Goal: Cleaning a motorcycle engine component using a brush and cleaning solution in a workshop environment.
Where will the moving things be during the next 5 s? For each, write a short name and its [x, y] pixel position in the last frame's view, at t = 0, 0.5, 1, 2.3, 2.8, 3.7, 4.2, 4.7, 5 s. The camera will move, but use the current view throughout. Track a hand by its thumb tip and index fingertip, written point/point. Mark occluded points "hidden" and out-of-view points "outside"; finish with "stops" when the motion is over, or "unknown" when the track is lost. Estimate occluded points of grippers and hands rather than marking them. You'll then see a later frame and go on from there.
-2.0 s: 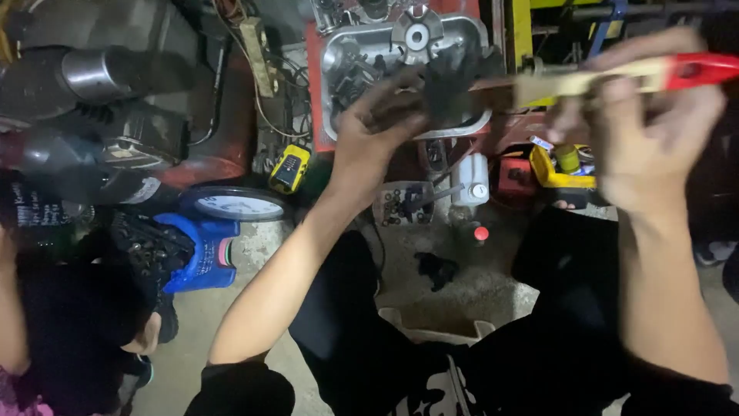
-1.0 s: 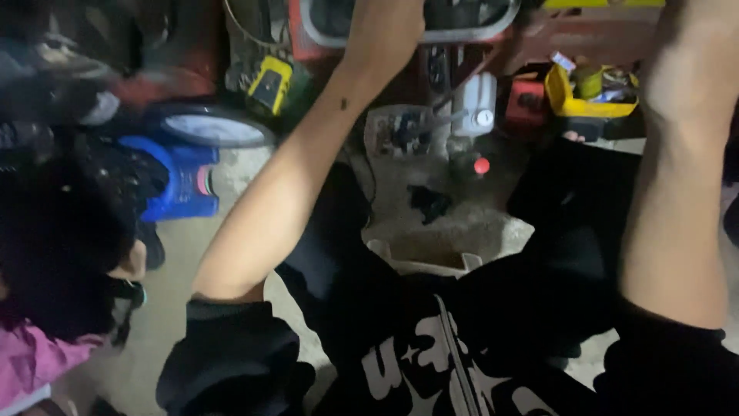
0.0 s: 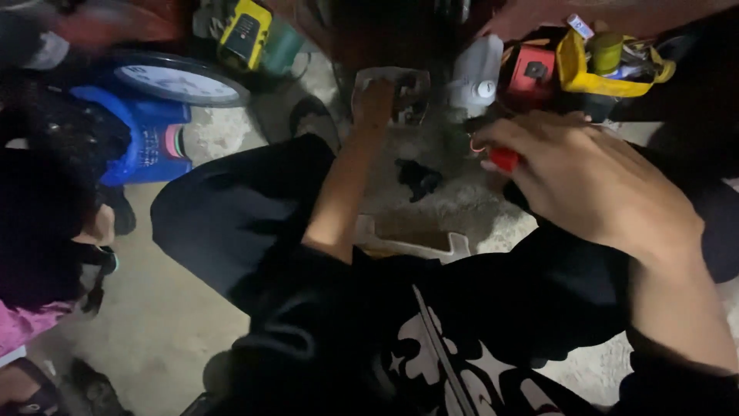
paintbrush with red-tipped wooden handle: [494, 153] [489, 140] [499, 133] [635, 56] outside outside outside outside outside
small cylindrical metal bushing: hidden hidden hidden [410, 79] outside outside outside outside outside
left hand: [385, 100]/[387, 91] [376, 105]/[376, 90] [377, 101]/[377, 91] [406, 105]/[411, 92] outside outside outside outside outside
right hand: [503, 170]/[481, 142] [514, 152]/[482, 142] [515, 147]/[486, 121] [627, 70]/[625, 44] outside outside outside unknown

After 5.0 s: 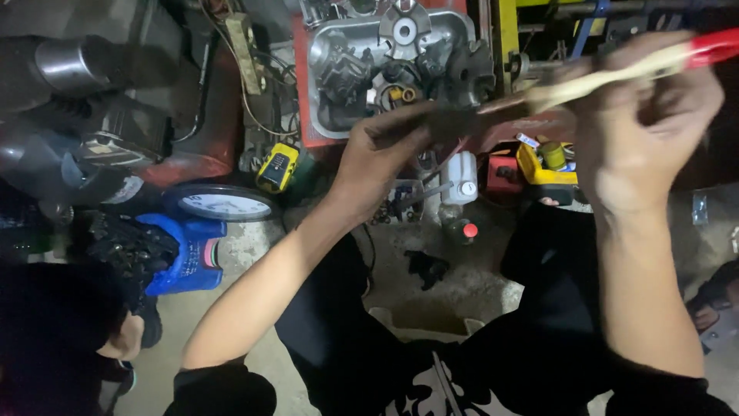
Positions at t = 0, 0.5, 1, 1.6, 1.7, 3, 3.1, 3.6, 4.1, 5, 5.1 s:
paintbrush with red-tipped wooden handle: [587, 84] [593, 87] [594, 73] [583, 80] [584, 52] [544, 183] [540, 197] [628, 209] outside [589, 131] [594, 143]
small cylindrical metal bushing: [439, 120] [438, 121] [438, 121] [440, 121] [436, 104] [419, 157] [413, 176] [439, 165] [471, 112] [418, 132] [419, 138]
left hand: [426, 135]/[434, 106] [425, 133]/[430, 105] [425, 131]/[439, 116] [426, 133]/[431, 105] [421, 123]/[423, 95] [403, 168]/[418, 155] [403, 174]/[417, 156] [420, 169]/[437, 162] [453, 126]/[457, 97] [409, 152]/[415, 128] [410, 157]/[417, 133]
right hand: [598, 68]/[607, 54] [632, 69]/[635, 60] [636, 68]/[636, 53] [609, 65]/[618, 53] [606, 56]/[675, 43] unknown

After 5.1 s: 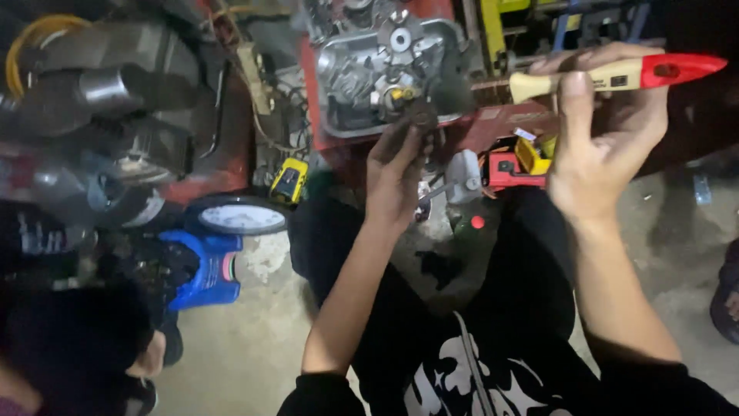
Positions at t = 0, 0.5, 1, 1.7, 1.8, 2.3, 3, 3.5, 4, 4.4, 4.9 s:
paintbrush with red-tipped wooden handle: [560, 83] [529, 86] [539, 75] [551, 82] [529, 73] [535, 73] [551, 86] [543, 78] [546, 72] [533, 87] [535, 94]
small cylindrical metal bushing: [420, 118] [402, 129] [423, 123] [425, 137] [426, 134] [426, 132] [415, 128] [419, 130] [416, 129] [415, 128] [408, 133]
left hand: [414, 134]/[418, 115] [398, 141]/[399, 123] [420, 133]/[404, 97] [423, 142]/[381, 97] [423, 142]/[383, 96] [420, 142]/[377, 97] [410, 136]/[415, 120] [408, 141]/[415, 125] [404, 138]/[416, 124] [406, 135]/[425, 127] [399, 133]/[412, 123]
right hand: [562, 67]/[571, 67] [533, 78]/[542, 68] [542, 70]/[543, 65] [552, 74]/[556, 65] [534, 67]/[532, 63] [536, 69]/[536, 68] [551, 77]/[556, 67] [540, 69]/[547, 65] [543, 68]/[542, 64] [546, 86]/[538, 75] [529, 87]/[530, 86]

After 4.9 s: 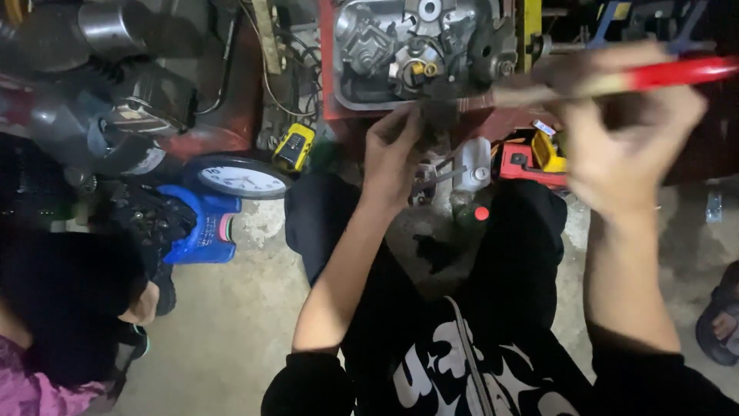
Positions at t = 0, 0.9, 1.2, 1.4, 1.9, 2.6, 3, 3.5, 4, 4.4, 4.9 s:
paintbrush with red-tipped wooden handle: [577, 89] [558, 84] [570, 82] [558, 81] [538, 70] [542, 178] [539, 194] [537, 210] [527, 192] [475, 173] [479, 169]
small cylindrical metal bushing: [426, 113] [428, 107] [427, 105] [428, 105] [415, 104] [382, 92] hidden hidden hidden hidden hidden
left hand: [417, 112]/[432, 103] [417, 107]/[434, 111] [414, 108]/[431, 107] [417, 109]/[432, 99] [398, 110]/[411, 98] [390, 98]/[394, 81] [369, 95]/[380, 104] [356, 101]/[377, 78] [442, 181]/[449, 152] [435, 168]/[441, 155] [407, 174]/[406, 182]
right hand: [573, 80]/[574, 78] [568, 76]/[569, 75] [567, 74]/[569, 72] [566, 73]/[559, 79] [551, 65]/[548, 72] [542, 178]/[540, 173] [541, 198]/[541, 189] [543, 210]/[539, 204] [537, 186]/[540, 181] [451, 179]/[468, 166] [459, 174]/[464, 167]

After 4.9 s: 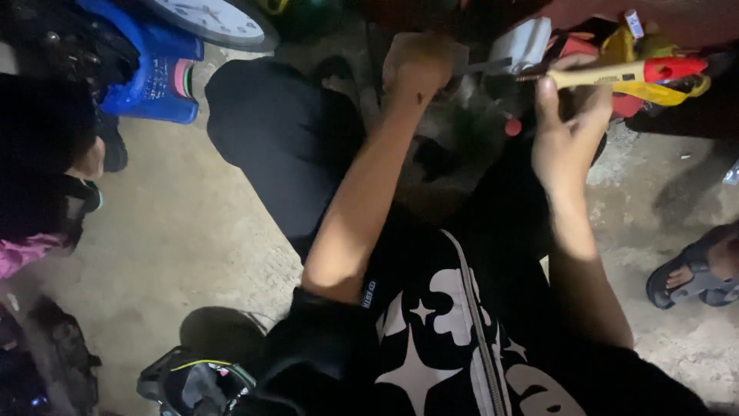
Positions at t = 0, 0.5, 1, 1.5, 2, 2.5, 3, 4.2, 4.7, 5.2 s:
paintbrush with red-tipped wooden handle: [580, 76] [583, 86] [582, 92] [594, 92] [597, 96] [612, 100] [651, 121] outside outside outside
small cylindrical metal bushing: hidden hidden hidden hidden hidden hidden [436, 75] [525, 43] [567, 48] [605, 54]
left hand: [442, 54]/[437, 67] [418, 77]/[413, 72] [419, 72]/[410, 61] [429, 60]/[420, 53] [415, 91]/[413, 85] [417, 86]/[414, 86] [441, 60]/[449, 57] outside [572, 25]/[553, 62] [596, 32]/[633, 27]
right hand: [544, 76]/[558, 66] [548, 91]/[560, 80] [550, 98]/[561, 84] [558, 99]/[569, 85] [566, 99]/[576, 83] [574, 104]/[585, 85] [611, 124]/[624, 106] [713, 114]/[711, 99] outside outside

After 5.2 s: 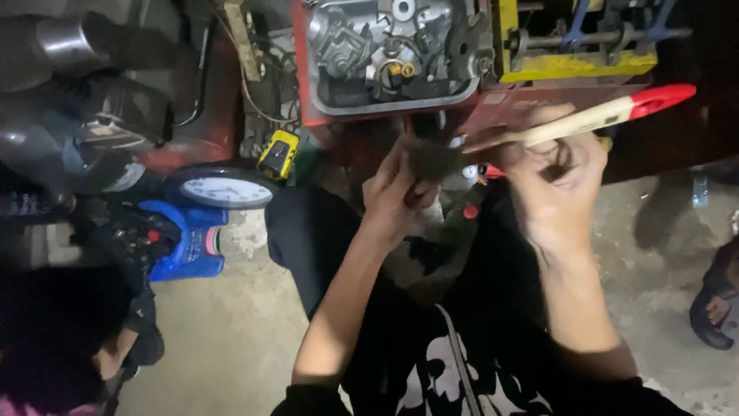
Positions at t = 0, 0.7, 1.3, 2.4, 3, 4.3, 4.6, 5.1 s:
paintbrush with red-tipped wooden handle: [552, 131] [572, 125] [584, 130] [597, 141] [581, 144] [575, 134] [576, 129] [597, 127]
left hand: [408, 157]/[427, 150] [415, 156]/[429, 144] [409, 156]/[408, 175] [413, 154]/[441, 151] [415, 156]/[410, 182] [415, 150]/[425, 155] [410, 154]/[424, 152] [404, 153]/[416, 160]
right hand: [508, 141]/[522, 137] [521, 120]/[526, 113] [524, 121]/[540, 113] [527, 129]/[531, 123] [535, 141]/[582, 131] [524, 133]/[542, 127] [528, 135]/[535, 127] [541, 128]/[561, 119]

